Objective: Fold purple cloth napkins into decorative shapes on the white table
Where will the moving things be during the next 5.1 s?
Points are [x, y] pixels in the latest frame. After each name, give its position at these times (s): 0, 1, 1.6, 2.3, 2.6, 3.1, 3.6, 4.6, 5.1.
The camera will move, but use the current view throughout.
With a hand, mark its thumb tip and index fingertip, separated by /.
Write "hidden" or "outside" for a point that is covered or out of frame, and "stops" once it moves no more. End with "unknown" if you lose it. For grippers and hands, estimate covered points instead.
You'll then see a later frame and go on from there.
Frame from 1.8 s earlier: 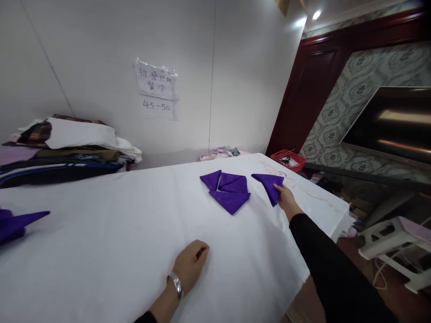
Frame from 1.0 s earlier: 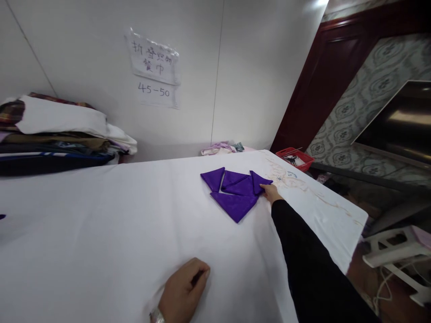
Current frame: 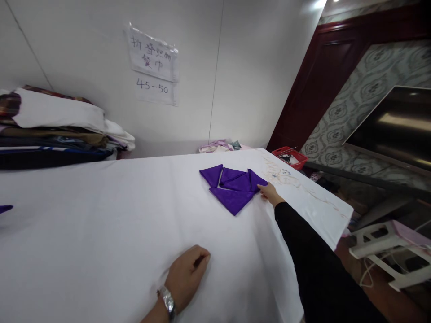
left hand: [207, 256]/[209, 263] [205, 261]/[206, 267] [101, 286]/[108, 280] unknown

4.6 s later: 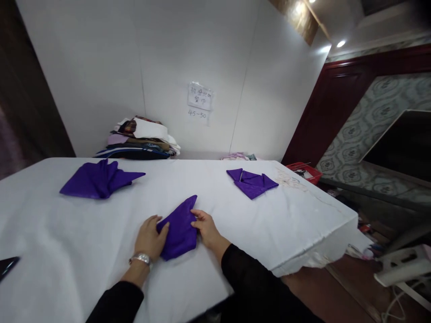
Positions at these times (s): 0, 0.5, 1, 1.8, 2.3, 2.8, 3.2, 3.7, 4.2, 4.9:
purple cloth napkin: [179, 230] [175, 232] [164, 230] [177, 225] [175, 226] [172, 228] [173, 228] [184, 221] [181, 234] [197, 222]
left hand: [169, 223]/[165, 219] [155, 224]/[155, 221] [137, 223]/[138, 222] [161, 236]/[160, 225] [157, 239]/[160, 226] [154, 239]/[156, 227] [154, 236]/[155, 227] [151, 237]/[154, 228] [155, 231]/[156, 229] [189, 249]/[188, 237]
right hand: [190, 224]/[190, 211] [189, 225]/[198, 202] [172, 256]/[170, 229] [202, 218]/[201, 211] [186, 238]/[185, 228] [190, 233]/[187, 234] [184, 238]/[184, 231] [203, 217]/[201, 219] [205, 217]/[205, 221] [220, 207]/[215, 207]

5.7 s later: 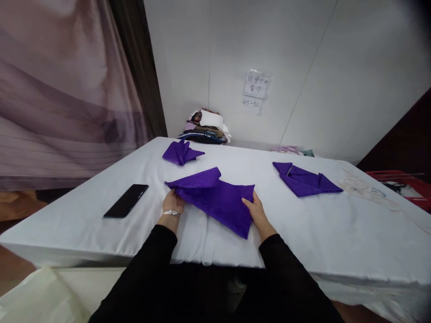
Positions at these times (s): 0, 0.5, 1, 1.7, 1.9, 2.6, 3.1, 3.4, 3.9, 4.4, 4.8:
purple cloth napkin: [217, 199] [218, 202] [231, 200] [235, 203] [235, 205] [225, 198] [222, 197] [225, 194] [229, 204] [222, 201] [230, 149]
left hand: [179, 187]/[179, 189] [171, 192]/[167, 188] [189, 186]/[189, 186] [200, 170]/[197, 169] [200, 170]/[199, 171] [179, 169]/[178, 169] [176, 169]/[173, 169] [197, 168]/[194, 159] [217, 223]/[217, 222] [201, 209]/[202, 203] [181, 100]/[181, 103]
right hand: [243, 198]/[246, 189] [257, 198]/[258, 193] [271, 193]/[275, 188] [271, 191]/[271, 192] [272, 190]/[271, 191] [289, 201]/[287, 201] [282, 185]/[283, 190] [275, 190]/[272, 194] [282, 225]/[276, 228] [296, 203]/[292, 207] [307, 119]/[308, 124]

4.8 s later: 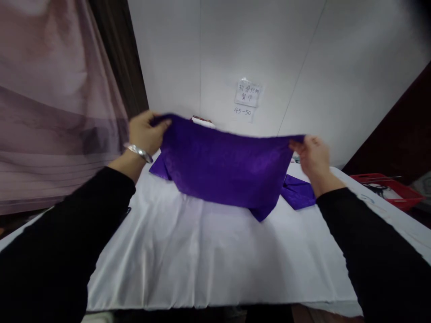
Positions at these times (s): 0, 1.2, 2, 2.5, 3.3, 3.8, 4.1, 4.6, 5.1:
purple cloth napkin: [226, 169] [226, 254] [223, 231] [222, 232] [227, 234] [222, 232] [219, 232] [222, 230] [222, 230]
left hand: [170, 117]/[169, 119] [165, 246]/[165, 248] [183, 204]/[180, 208] [182, 202]/[178, 207] [176, 205]/[176, 211] [176, 206]/[173, 210] [183, 211]/[180, 206] [210, 257]/[209, 236] [196, 239]/[191, 223]
right hand: [304, 136]/[305, 141] [319, 243]/[314, 250] [269, 201]/[268, 207] [266, 201]/[265, 205] [266, 203]/[267, 207] [264, 202]/[266, 206] [260, 205]/[259, 204] [222, 265]/[225, 239] [273, 254]/[276, 238]

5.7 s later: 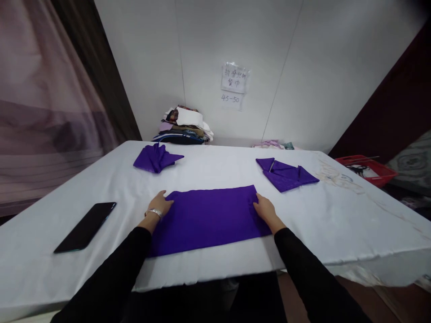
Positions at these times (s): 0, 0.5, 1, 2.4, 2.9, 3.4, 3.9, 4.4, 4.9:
purple cloth napkin: [210, 217] [214, 199] stops
right hand: [256, 203]/[256, 195] [255, 192]/[256, 182] [214, 213]/[216, 200] [229, 187]/[234, 181] [243, 195]/[247, 188] [244, 196]/[248, 188] [243, 194]/[247, 187] [196, 209]/[201, 196] [251, 204]/[254, 195]

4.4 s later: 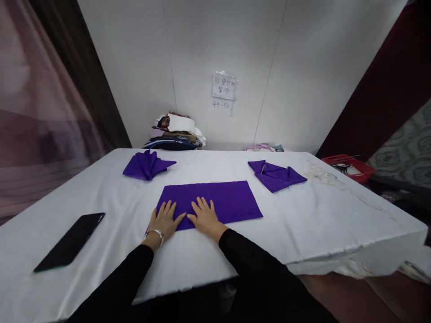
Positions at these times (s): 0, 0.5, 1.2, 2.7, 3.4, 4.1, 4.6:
purple cloth napkin: [208, 203] [208, 203] [208, 203] [208, 203] [205, 207] [181, 208] [173, 214]
left hand: [182, 214]/[174, 203] [174, 215]/[166, 204] [213, 210]/[204, 200] [167, 213]/[157, 205] [164, 214]/[160, 207] [162, 212]/[160, 206] [150, 212]/[156, 208]
right hand: [190, 215]/[194, 201] [245, 206]/[247, 197] [248, 207]/[249, 198] [250, 207]/[251, 199] [255, 213]/[255, 202] [190, 204]/[184, 194] [166, 223]/[155, 215]

